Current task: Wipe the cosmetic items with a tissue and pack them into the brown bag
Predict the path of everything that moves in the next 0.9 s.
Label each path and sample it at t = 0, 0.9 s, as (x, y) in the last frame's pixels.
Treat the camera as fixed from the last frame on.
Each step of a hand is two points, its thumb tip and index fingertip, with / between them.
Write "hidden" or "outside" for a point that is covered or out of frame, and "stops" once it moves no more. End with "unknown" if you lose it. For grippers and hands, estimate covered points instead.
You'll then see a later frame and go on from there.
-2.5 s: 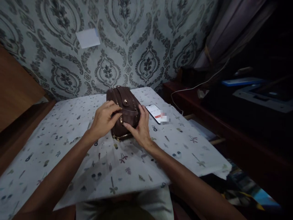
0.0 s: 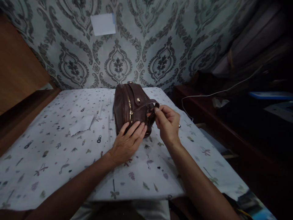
left hand: (139, 137)/(147, 127) (133, 116)/(131, 108)

